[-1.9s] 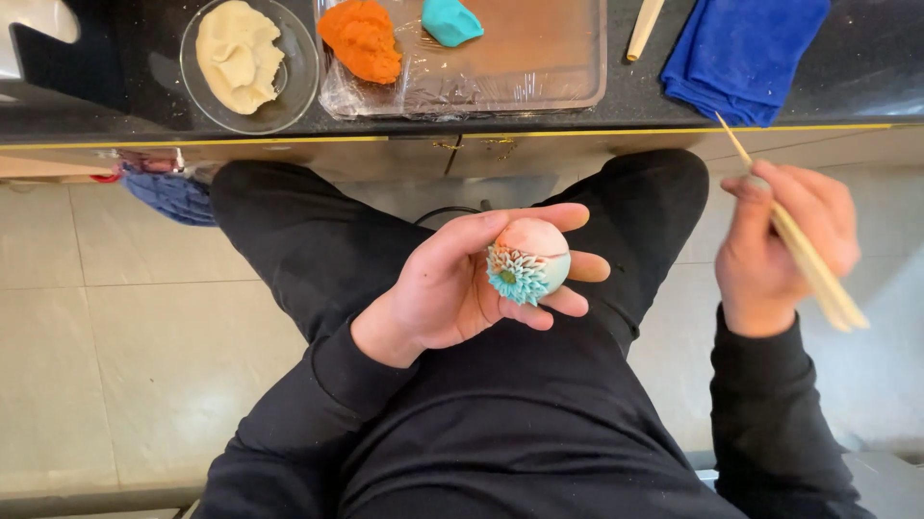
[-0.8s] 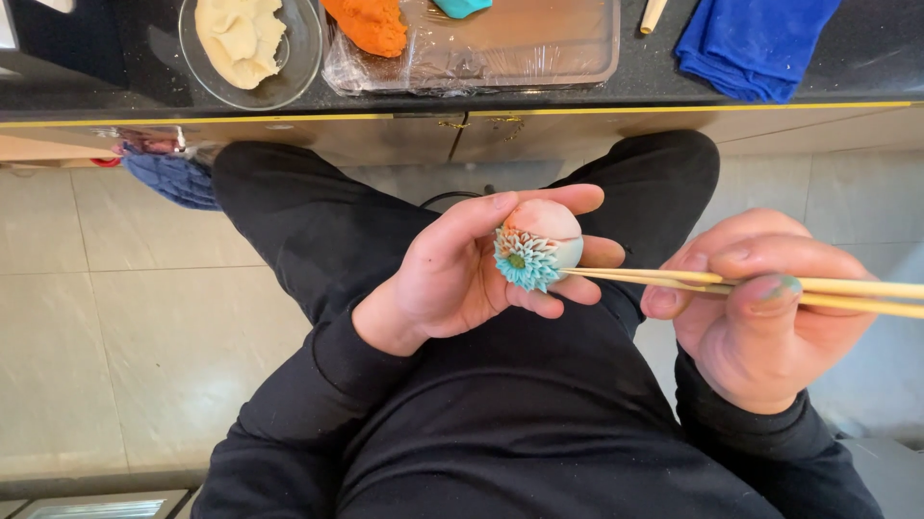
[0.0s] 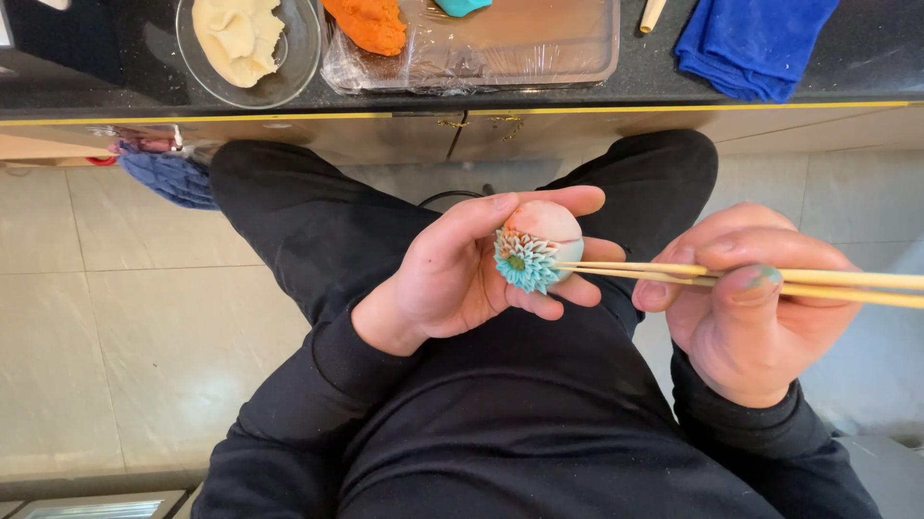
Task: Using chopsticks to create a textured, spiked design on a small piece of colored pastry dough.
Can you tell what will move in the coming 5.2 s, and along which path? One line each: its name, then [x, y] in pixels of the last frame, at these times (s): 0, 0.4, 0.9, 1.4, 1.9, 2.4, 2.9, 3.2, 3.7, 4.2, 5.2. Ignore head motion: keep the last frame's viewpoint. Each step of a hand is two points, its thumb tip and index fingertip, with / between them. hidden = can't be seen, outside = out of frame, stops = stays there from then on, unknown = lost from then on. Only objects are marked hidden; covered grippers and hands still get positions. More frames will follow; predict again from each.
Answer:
pink and teal flower pastry ball: [539, 245] [539, 250] [535, 242] [535, 240] [536, 237] [534, 238] [535, 239] [536, 239] [540, 238] [539, 230] [497, 174]
pair of pointed wooden chopsticks: [751, 280] [749, 277] [766, 274] [751, 268] [747, 258] [747, 258] [745, 257] [745, 256] [748, 260] [750, 264] [824, 98]
left hand: [517, 200]/[597, 198] [517, 202]/[599, 203] [513, 197]/[590, 190] [511, 199]/[584, 183] [513, 198]/[581, 180] [511, 198]/[581, 183] [512, 201]/[585, 185] [515, 199]/[586, 183] [517, 202]/[582, 181] [515, 199]/[574, 170] [467, 144]/[527, 130]
right hand: [749, 275]/[711, 254] [749, 271]/[712, 252] [793, 254]/[746, 254] [751, 246]/[713, 249] [735, 240]/[711, 240] [721, 239]/[701, 243] [718, 233]/[698, 242] [718, 231]/[697, 242] [722, 230]/[699, 239] [725, 236]/[710, 244] [815, 60]/[809, 65]

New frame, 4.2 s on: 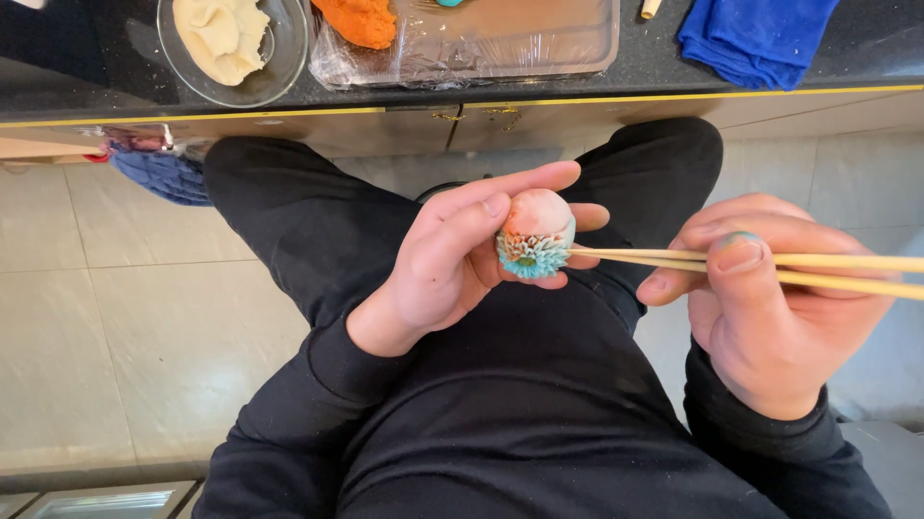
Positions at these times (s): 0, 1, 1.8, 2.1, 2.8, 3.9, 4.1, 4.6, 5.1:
pink and teal flower pastry ball: [536, 232] [493, 171] [488, 178] [497, 195] [503, 231] [503, 232] [502, 235] [487, 220] [484, 221]
pair of pointed wooden chopsticks: [756, 267] [836, 83] [800, 147] [832, 261] [760, 332] [750, 320] [751, 318] [766, 289] [744, 274]
left hand: [510, 201]/[573, 168] [462, 141]/[524, 125] [454, 147]/[523, 126] [462, 164]/[539, 142] [465, 193]/[555, 169] [462, 197]/[553, 170] [461, 199]/[552, 172] [439, 187]/[524, 148] [433, 194]/[512, 143]
right hand: [730, 237]/[714, 245] [828, 43]/[821, 48] [785, 92]/[787, 86] [857, 258]/[813, 226] [758, 334]/[716, 282] [729, 320]/[694, 269] [731, 319]/[692, 270] [765, 266]/[716, 257] [721, 250]/[684, 242]

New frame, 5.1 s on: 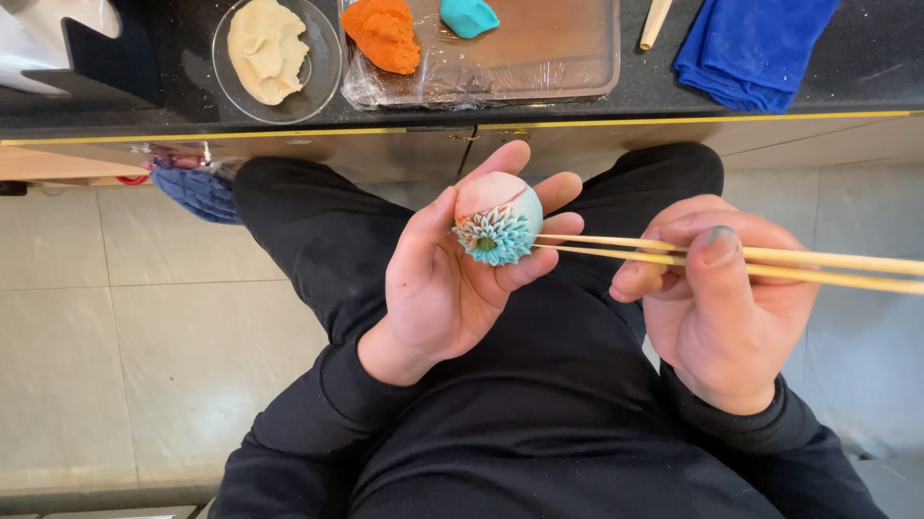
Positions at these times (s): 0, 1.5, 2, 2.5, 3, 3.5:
left hand: [454, 192]/[524, 150] [453, 197]/[519, 150] [459, 203]/[523, 153] [467, 208]/[527, 155] [458, 200]/[516, 149] [453, 195]/[511, 145]
right hand: [712, 239]/[679, 234] [693, 226]/[660, 238] [694, 228]/[664, 223] [696, 235]/[669, 246] [690, 242]/[666, 245] [704, 232]/[678, 239]

